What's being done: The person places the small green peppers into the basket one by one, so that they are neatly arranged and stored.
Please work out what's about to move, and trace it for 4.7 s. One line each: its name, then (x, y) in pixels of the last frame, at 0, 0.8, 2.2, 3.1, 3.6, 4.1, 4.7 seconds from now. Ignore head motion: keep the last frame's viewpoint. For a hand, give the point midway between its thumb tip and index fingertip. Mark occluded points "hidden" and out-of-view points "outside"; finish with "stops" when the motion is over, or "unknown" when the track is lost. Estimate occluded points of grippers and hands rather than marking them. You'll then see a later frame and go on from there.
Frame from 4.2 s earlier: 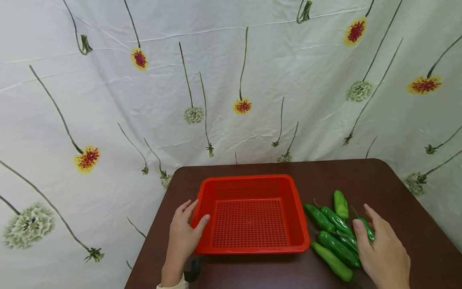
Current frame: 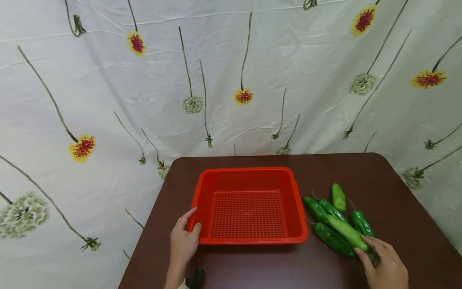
long light green pepper: (347, 232) (346, 197) (272, 161) (237, 167) (230, 178) (232, 187) (233, 190)
right hand: (350, 243) (349, 209) (274, 170) (238, 175) (232, 183) (233, 190) (233, 192)

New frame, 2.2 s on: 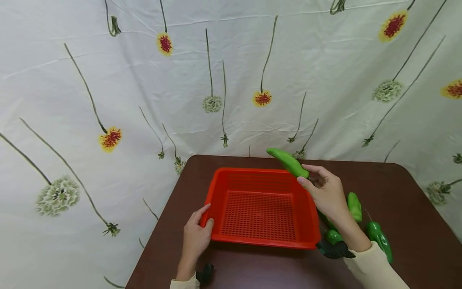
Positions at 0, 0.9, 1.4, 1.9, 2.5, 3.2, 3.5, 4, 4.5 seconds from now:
long light green pepper: (289, 163) (253, 168) (245, 178) (246, 187) (247, 189) (246, 193) stops
right hand: (290, 173) (253, 175) (246, 183) (247, 190) stops

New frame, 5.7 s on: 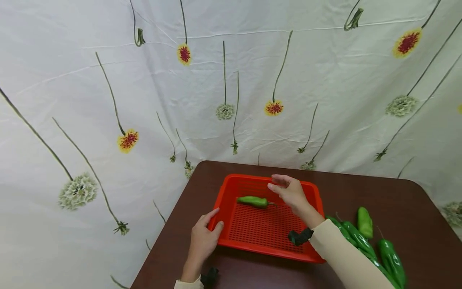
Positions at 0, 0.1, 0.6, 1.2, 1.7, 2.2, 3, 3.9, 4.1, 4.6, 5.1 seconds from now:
glossy dark green pepper: (378, 270) (378, 270) (378, 270) (378, 270) (378, 270) (378, 270) (378, 270) (381, 269) (383, 274) (389, 283) (390, 282)
right hand: (261, 180) (264, 178) (280, 172) (323, 166) (344, 187) (346, 201) (352, 236) (359, 262) (364, 270) (374, 282) (375, 283)

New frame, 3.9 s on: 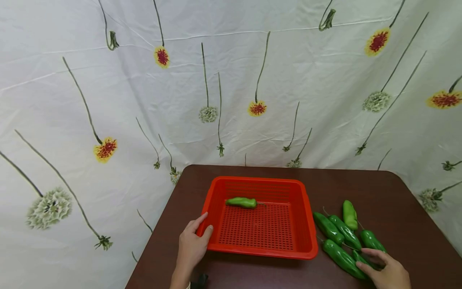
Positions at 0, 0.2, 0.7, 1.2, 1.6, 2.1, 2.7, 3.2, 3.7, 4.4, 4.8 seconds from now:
glossy dark green pepper: (365, 261) (368, 265) (374, 273) (375, 273) (377, 269) (386, 265) (392, 248) (378, 227) (349, 211) (307, 201) (294, 196)
right hand: (346, 255) (351, 262) (361, 273) (361, 273) (365, 269) (375, 263) (381, 248) (363, 224) (333, 210) (293, 200) (279, 196)

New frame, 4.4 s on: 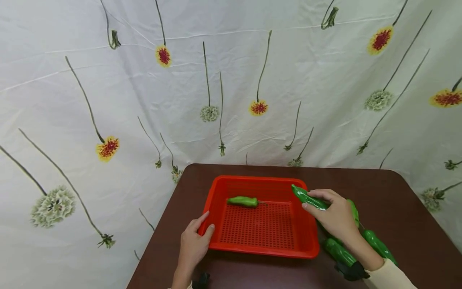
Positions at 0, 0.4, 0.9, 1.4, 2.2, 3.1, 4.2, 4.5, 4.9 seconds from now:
glossy dark green pepper: (309, 200) (294, 195) (277, 190) (259, 188) (249, 192) (243, 200) (238, 210) stops
right hand: (295, 199) (281, 195) (264, 191) (246, 191) (237, 195) (232, 202) (226, 213) stops

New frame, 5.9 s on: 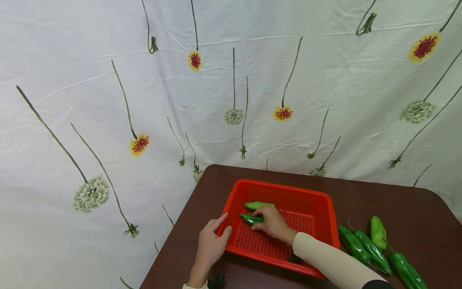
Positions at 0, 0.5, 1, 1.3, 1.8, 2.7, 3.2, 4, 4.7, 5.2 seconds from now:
right hand: (242, 222) (244, 221) (249, 213) (253, 200) (256, 191) (291, 176) (310, 184) (331, 207) (354, 241) (356, 256)

